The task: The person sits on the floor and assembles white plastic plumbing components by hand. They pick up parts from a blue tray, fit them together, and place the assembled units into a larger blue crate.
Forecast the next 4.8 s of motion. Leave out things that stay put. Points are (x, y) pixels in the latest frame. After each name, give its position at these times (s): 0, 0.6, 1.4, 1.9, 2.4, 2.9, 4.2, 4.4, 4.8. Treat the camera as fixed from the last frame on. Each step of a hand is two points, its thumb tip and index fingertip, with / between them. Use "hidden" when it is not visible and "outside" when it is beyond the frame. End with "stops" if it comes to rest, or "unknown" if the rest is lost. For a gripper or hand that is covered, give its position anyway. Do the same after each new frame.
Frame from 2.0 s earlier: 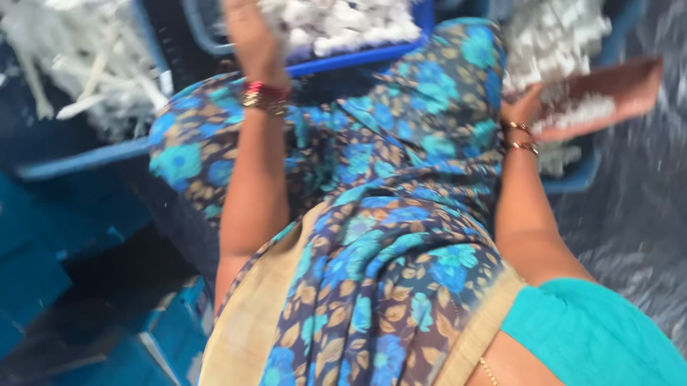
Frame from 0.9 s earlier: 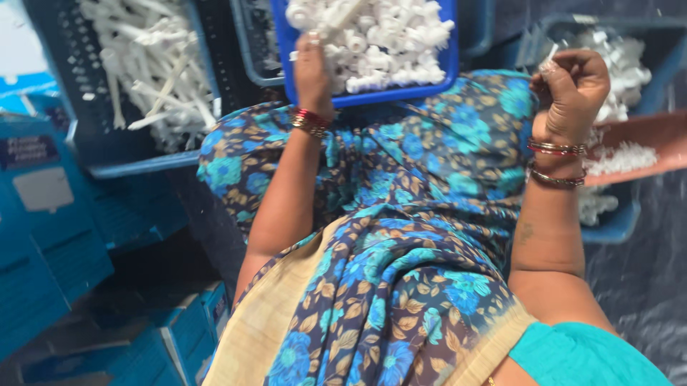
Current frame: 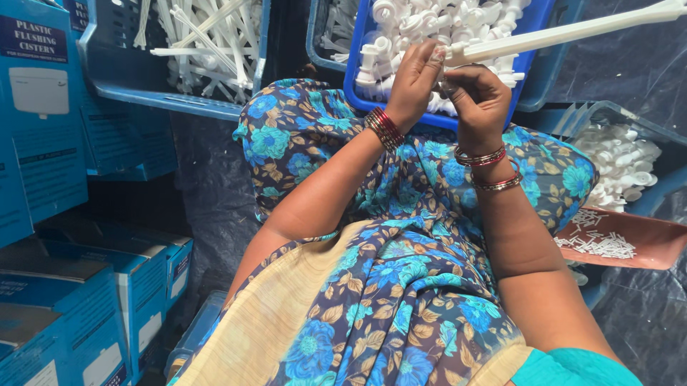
white plastic float arm with valve: (537, 40) (531, 49) (527, 48) (526, 40) (510, 37) (518, 44) (514, 117) (517, 121) (473, 94)
left hand: (440, 54)/(445, 44) (447, 67)/(451, 52) (444, 77)/(446, 61) (443, 70)/(448, 54) (443, 81)/(450, 51) (469, 115)/(462, 58) (451, 88)/(449, 76) (454, 97)/(449, 81) (461, 88)/(463, 71)
right hand: (446, 84)/(451, 75) (455, 84)/(458, 80) (454, 92)/(454, 87) (451, 85)/(454, 81) (455, 84)/(464, 80) (469, 97)/(478, 87) (438, 97)/(456, 75) (440, 97)/(455, 81) (483, 101)/(481, 89)

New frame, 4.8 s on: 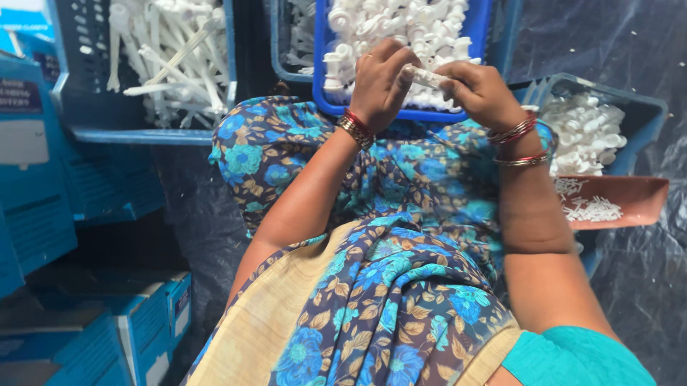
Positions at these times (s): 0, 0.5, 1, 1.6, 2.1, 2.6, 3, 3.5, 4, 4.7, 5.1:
white plastic float arm with valve: (432, 79) (532, 68) (522, 63) (520, 63) (518, 64) (520, 61) (520, 68) (515, 74) stops
left hand: (416, 74)/(418, 59) (428, 61)/(432, 40) (427, 50)/(433, 39) (426, 51)/(439, 44) (430, 53)/(443, 48) (422, 52)/(434, 48) (413, 50)/(427, 46) (419, 51)/(431, 45) (418, 50)/(432, 47) stops
right hand: (442, 85)/(439, 75) (529, 83)/(554, 56) (512, 80)/(522, 74) (501, 80)/(519, 77) (497, 83)/(516, 80) (498, 82)/(520, 74) (497, 91)/(515, 89) (490, 94)/(508, 92) (491, 95)/(510, 93) (519, 80)/(493, 112) (506, 81)/(502, 108)

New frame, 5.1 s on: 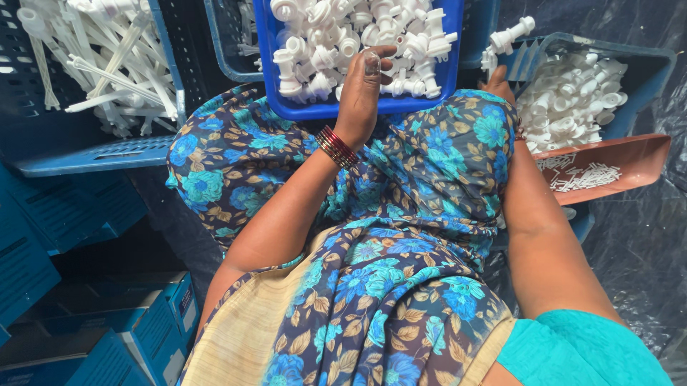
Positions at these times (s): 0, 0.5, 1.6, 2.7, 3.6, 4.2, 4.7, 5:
white plastic float arm with valve: (497, 46) (534, 21) (371, 85) (100, 104) hidden hidden hidden hidden
left hand: (371, 62)/(391, 51) (377, 60)/(387, 48) (345, 81)/(343, 63) (159, 88)/(140, 80) (290, 53)/(292, 40) (389, 89)/(386, 71) (398, 91)/(398, 75) (391, 88)/(389, 71)
right hand: (488, 57)/(485, 84) (508, 40)/(524, 37) (364, 96)/(367, 71) (390, 38)/(397, 20) (331, 54)/(334, 33) (402, 64)/(382, 44) (414, 70)/(396, 53) (412, 65)/(391, 49)

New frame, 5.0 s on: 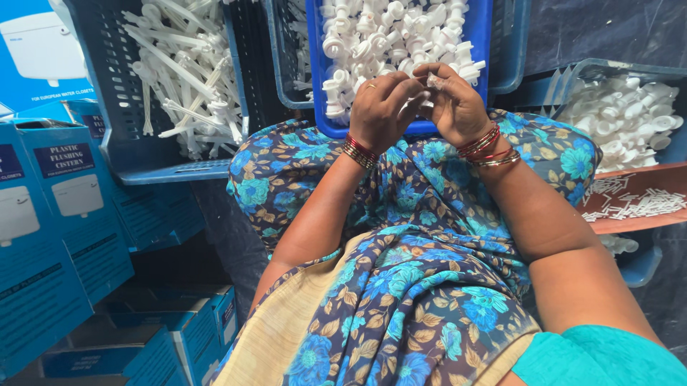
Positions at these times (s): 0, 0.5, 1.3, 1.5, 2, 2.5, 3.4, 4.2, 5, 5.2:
left hand: (420, 99)/(417, 84) (412, 96)/(411, 79) (417, 103)/(416, 86) (413, 96)/(409, 82) (406, 89)/(400, 77) (382, 69)/(383, 64) (413, 85)/(409, 84) (413, 85)/(399, 76) (394, 78)/(393, 72) (398, 85)/(400, 80)
right hand: (439, 81)/(421, 70) (424, 82)/(406, 77) (421, 86)/(406, 79) (414, 86)/(401, 82) (415, 90)/(407, 77) (440, 74)/(432, 61) (468, 45)/(460, 62) (419, 88)/(421, 83) (432, 74)/(434, 63) (413, 96)/(412, 79)

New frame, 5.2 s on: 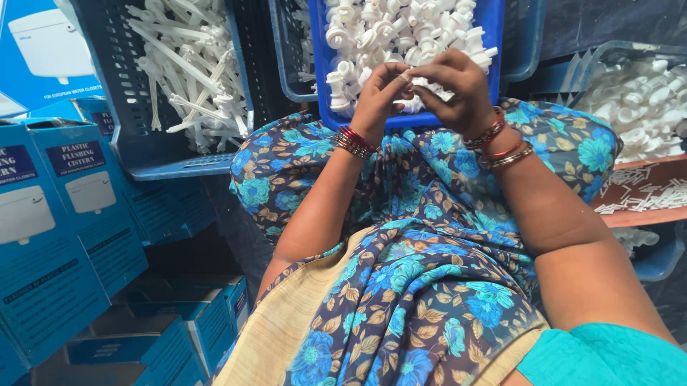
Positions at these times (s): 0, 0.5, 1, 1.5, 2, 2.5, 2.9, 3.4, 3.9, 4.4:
left hand: (403, 78)/(405, 72) (412, 85)/(413, 74) (423, 95)/(423, 78) (425, 96)/(414, 70) (432, 95)/(416, 72) (417, 75)/(397, 64) (423, 80)/(403, 63) (414, 71)/(398, 60) (419, 87)/(407, 69) (429, 95)/(416, 73)
right hand: (418, 90)/(417, 72) (419, 94)/(419, 83) (427, 83)/(431, 72) (430, 91)/(430, 83) (435, 76)/(437, 77) (448, 82)/(447, 90) (472, 56)/(465, 69) (488, 37)/(483, 43) (512, 27)/(507, 33) (544, 7)/(539, 20)

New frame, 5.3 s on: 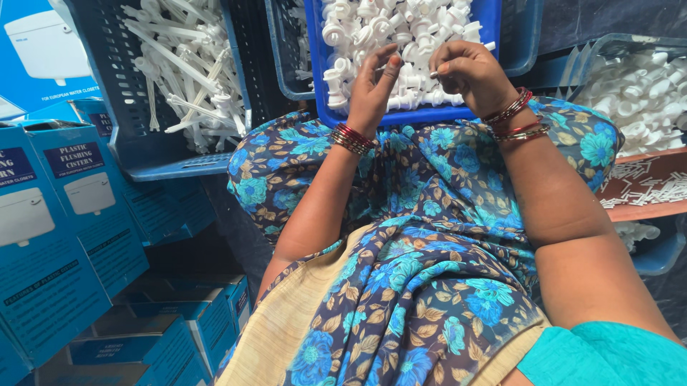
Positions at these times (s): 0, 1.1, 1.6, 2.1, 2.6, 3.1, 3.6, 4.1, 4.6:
left hand: (397, 62)/(399, 49) (409, 76)/(411, 68) (411, 74)/(403, 52) (393, 66)/(394, 54) (399, 69)/(400, 59) (380, 73)/(416, 58) (401, 92)/(424, 75) (387, 89)/(425, 74) (343, 73)/(360, 56)
right hand: (444, 66)/(442, 72) (443, 41)/(444, 51) (422, 74)/(414, 61) (456, 47)/(450, 78) (446, 49)/(436, 24) (384, 89)/(388, 42) (391, 96)/(384, 48) (377, 93)/(380, 54) (387, 125)/(367, 103)

